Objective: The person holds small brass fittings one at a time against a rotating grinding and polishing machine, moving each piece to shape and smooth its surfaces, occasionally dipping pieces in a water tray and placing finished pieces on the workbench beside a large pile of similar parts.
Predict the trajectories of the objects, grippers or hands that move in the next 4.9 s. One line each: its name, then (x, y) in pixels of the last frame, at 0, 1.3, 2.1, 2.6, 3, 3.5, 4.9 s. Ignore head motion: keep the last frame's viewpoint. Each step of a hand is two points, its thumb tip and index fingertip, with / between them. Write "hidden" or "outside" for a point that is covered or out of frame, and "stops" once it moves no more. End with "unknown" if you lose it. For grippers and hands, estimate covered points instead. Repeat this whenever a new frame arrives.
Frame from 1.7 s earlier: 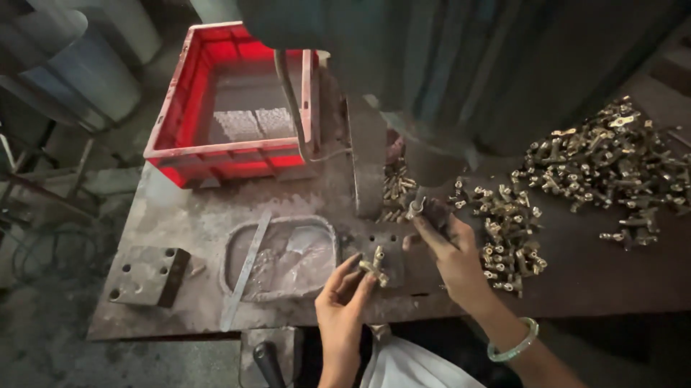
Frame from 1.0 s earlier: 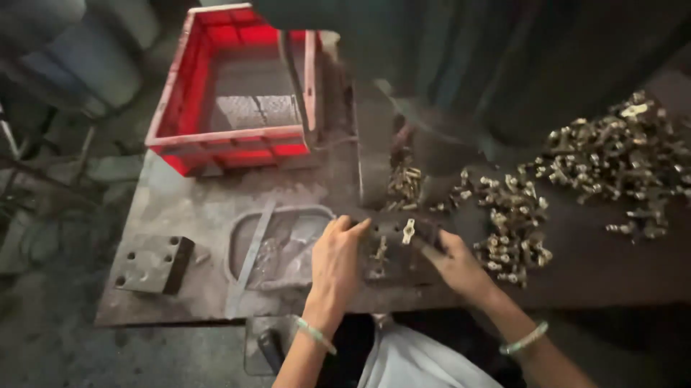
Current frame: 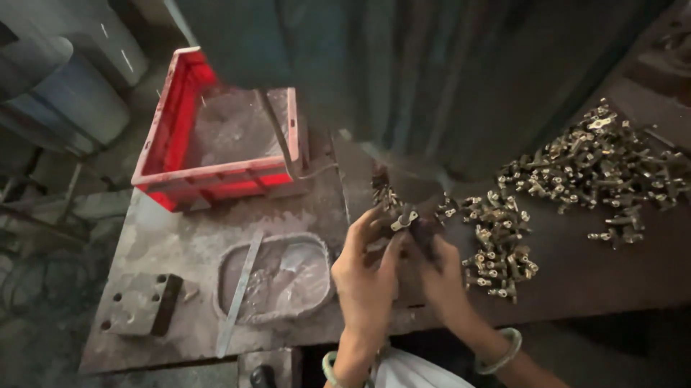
dark holding pad: (424, 232) (371, 220) (392, 202) (385, 215) (387, 204) stops
brass T-shaped piece: hidden (353, 261) (353, 261) (353, 261) (353, 261) (353, 261) (362, 287)
brass valve fitting: hidden (420, 282) (378, 273) stops
thin metal pin: hidden hidden hidden (303, 289) (314, 274) (362, 297) hidden
left hand: (400, 237)/(378, 207) (399, 304)/(398, 271) (440, 286)/(436, 278) (310, 280)/(310, 270) (315, 275)/(314, 267) (357, 312)/(351, 300) (361, 297)/(354, 282)
right hand: (408, 242)/(403, 230) (368, 238)/(396, 248) (378, 201)/(389, 215) (377, 220)/(383, 232) (381, 207)/(390, 223) stops

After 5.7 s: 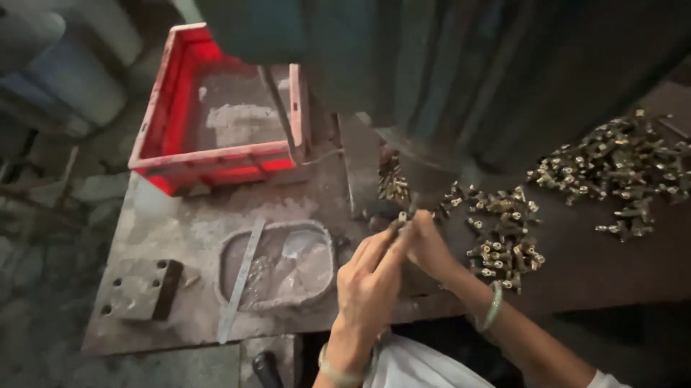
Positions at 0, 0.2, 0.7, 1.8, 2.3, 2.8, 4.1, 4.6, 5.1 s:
dark holding pad: (383, 220) (404, 240) (399, 257) (399, 189) (376, 204) (380, 206) (386, 203) (388, 190) (394, 198)
brass T-shaped piece: (361, 262) (361, 258) (360, 248) stops
brass valve fitting: (405, 217) (420, 239) (287, 180) hidden hidden hidden hidden hidden hidden
brass valve fitting: (380, 264) (380, 264) (380, 264) (417, 203) (411, 204) (413, 205) (419, 204) (416, 204) (414, 210)
brass valve fitting: hidden hidden hidden hidden (436, 311) (398, 274) (378, 275) (374, 270) (374, 270)
left hand: (396, 250)/(404, 225) (361, 266)/(365, 242) (295, 252)/(296, 224) (453, 264)/(466, 239) (429, 320)/(433, 308) (388, 307)/(403, 278) (379, 286)/(374, 255) (434, 277)/(434, 269) (319, 267)/(322, 257)
right hand: (397, 234)/(399, 232) (398, 242)/(395, 236) (422, 280)/(404, 267) (380, 194)/(385, 220) (373, 214)/(394, 241) (376, 219)/(396, 234) (376, 215)/(382, 223) (378, 198)/(388, 216) (389, 201)/(386, 208)

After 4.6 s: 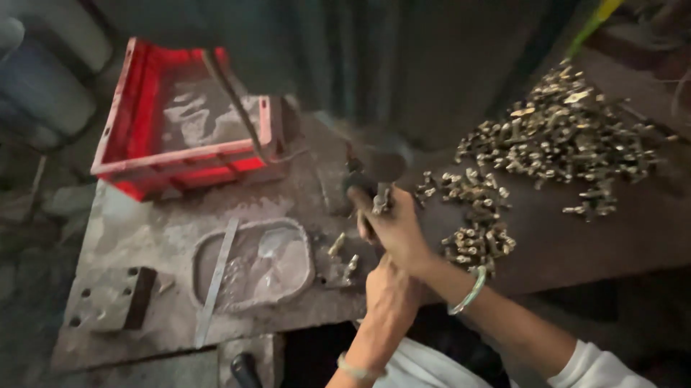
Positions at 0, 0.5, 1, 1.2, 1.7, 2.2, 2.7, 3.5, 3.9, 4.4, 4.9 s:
dark holding pad: (362, 186) (367, 195) (370, 193) (368, 189) (365, 196) (365, 195) (366, 192) (370, 225) (371, 203) (378, 232) (385, 260)
brass T-shaped piece: (337, 245) (337, 245) (337, 245) (337, 245) (337, 245) (340, 263) (343, 279) hidden hidden (342, 244) (342, 244)
brass valve fitting: (382, 199) (390, 205) (391, 206) (388, 202) (389, 204) (389, 201) (388, 202) (390, 234) (384, 209) (384, 298) hidden
thin metal pin: hidden hidden (326, 282) (345, 290) hidden hidden hidden hidden hidden hidden hidden
left hand: (415, 271)/(416, 263) (300, 267)/(302, 257) (324, 297)/(323, 286) (340, 307)/(335, 295) (338, 299)/(330, 292) (340, 262)/(340, 251) (343, 291)/(333, 273) (349, 248)/(348, 225) (358, 250)/(364, 222) (376, 310)/(374, 295) (357, 275)/(347, 254)
right hand: (352, 195)/(364, 213) (362, 198)/(361, 205) (362, 200)/(370, 214) (362, 196)/(365, 205) (360, 199)/(365, 211) (361, 195)/(361, 205) (360, 192)/(367, 216) (366, 240)/(361, 216) (376, 220)/(378, 226) (401, 297)/(395, 278) (396, 286)/(387, 272)

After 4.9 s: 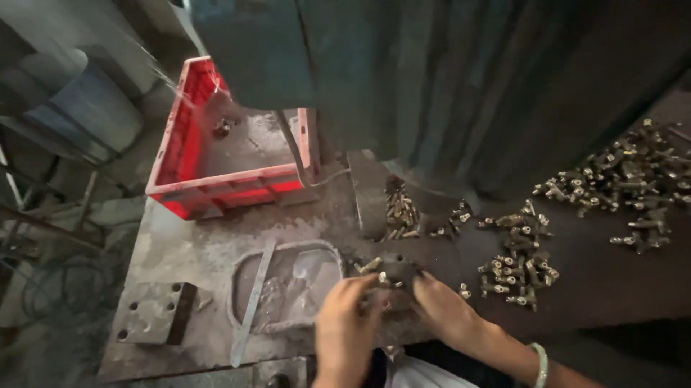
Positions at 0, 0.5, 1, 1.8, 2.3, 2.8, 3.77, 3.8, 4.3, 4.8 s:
dark holding pad: (405, 275) (434, 225) (432, 223) (429, 219) (427, 219) (430, 214) (425, 235) stops
brass valve fitting: (384, 279) (408, 223) (407, 223) (406, 222) (406, 222) (410, 219) (403, 219) stops
brass valve fitting: hidden hidden hidden (435, 296) (401, 286) (374, 279) hidden hidden hidden hidden
left hand: (380, 292)/(370, 271) (379, 251)/(365, 230) (466, 231)/(476, 205) (421, 316)/(412, 286) (402, 302)/(408, 285) (384, 285)/(369, 260) (397, 270)/(389, 250) (400, 264)/(391, 244) (428, 262)/(419, 237) (435, 254)/(422, 232)
right hand: (417, 302)/(407, 288) (417, 234)/(410, 234) (406, 246)/(400, 238) (414, 233)/(404, 234) (417, 236)/(406, 230) (418, 232)/(405, 231) (404, 251)/(401, 245) (403, 253)/(401, 247) (405, 266)/(411, 244) (407, 271)/(414, 245)

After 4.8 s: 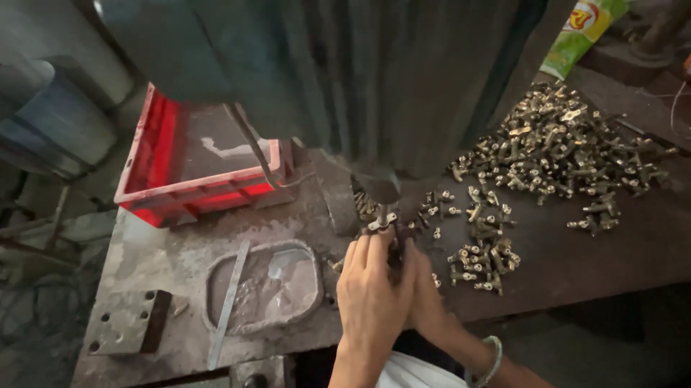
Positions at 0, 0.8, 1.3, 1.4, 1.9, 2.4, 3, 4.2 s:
thin metal pin: hidden hidden hidden hidden hidden hidden (290, 295) (356, 301)
left hand: (406, 249)/(393, 228) (414, 263)/(403, 251) (405, 244)/(397, 236) (406, 257)/(401, 244) (402, 245)/(396, 240) (368, 270)/(385, 287) (285, 298)/(287, 290) (358, 316)/(351, 309)
right hand: (388, 270)/(394, 244) (394, 278)/(401, 258) (387, 271)/(392, 258) (393, 267)/(399, 265) (384, 277)/(390, 256) (398, 240)/(394, 231) (390, 239)/(381, 234) (389, 236)/(380, 232)

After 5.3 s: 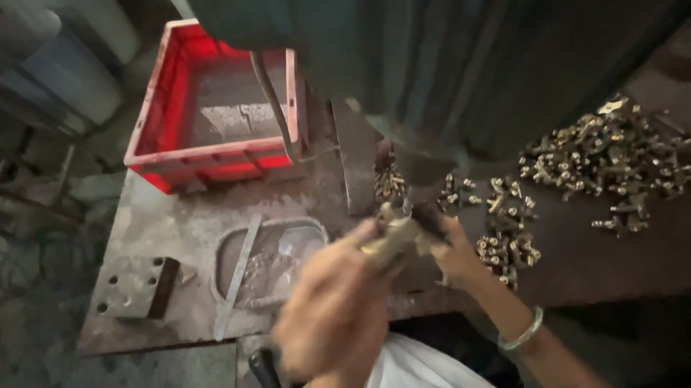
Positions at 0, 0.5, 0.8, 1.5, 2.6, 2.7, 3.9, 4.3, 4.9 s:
dark holding pad: (429, 221) (413, 273) (393, 258) (434, 220) (422, 213) (425, 196) (425, 222) (426, 213) (429, 219)
brass T-shaped piece: (391, 239) (368, 240) stops
brass valve fitting: (406, 207) (383, 256) (251, 161) hidden hidden hidden hidden hidden hidden
brass valve fitting: hidden hidden hidden (408, 213) (393, 214) (396, 201) (405, 212) (407, 203) (410, 207)
brass valve fitting: hidden hidden hidden hidden (389, 269) (379, 257) (373, 266) stops
thin metal pin: hidden hidden hidden hidden hidden hidden (312, 274) (357, 278) (370, 286)
left hand: (385, 236)/(358, 197) (390, 270)/(382, 256) (285, 239)/(286, 223) (384, 243)/(377, 223) (374, 297)/(384, 267) (375, 289)/(381, 257) (313, 274)/(311, 265) (348, 295)/(343, 286) (355, 290)/(346, 281)
right hand: (414, 227)/(406, 221) (412, 282)/(412, 259) (420, 281)/(404, 265) (420, 224)/(416, 212) (417, 221)/(405, 213) (412, 216)/(404, 198) (405, 228)/(392, 224) (409, 219)/(397, 210) (415, 223)/(403, 217)

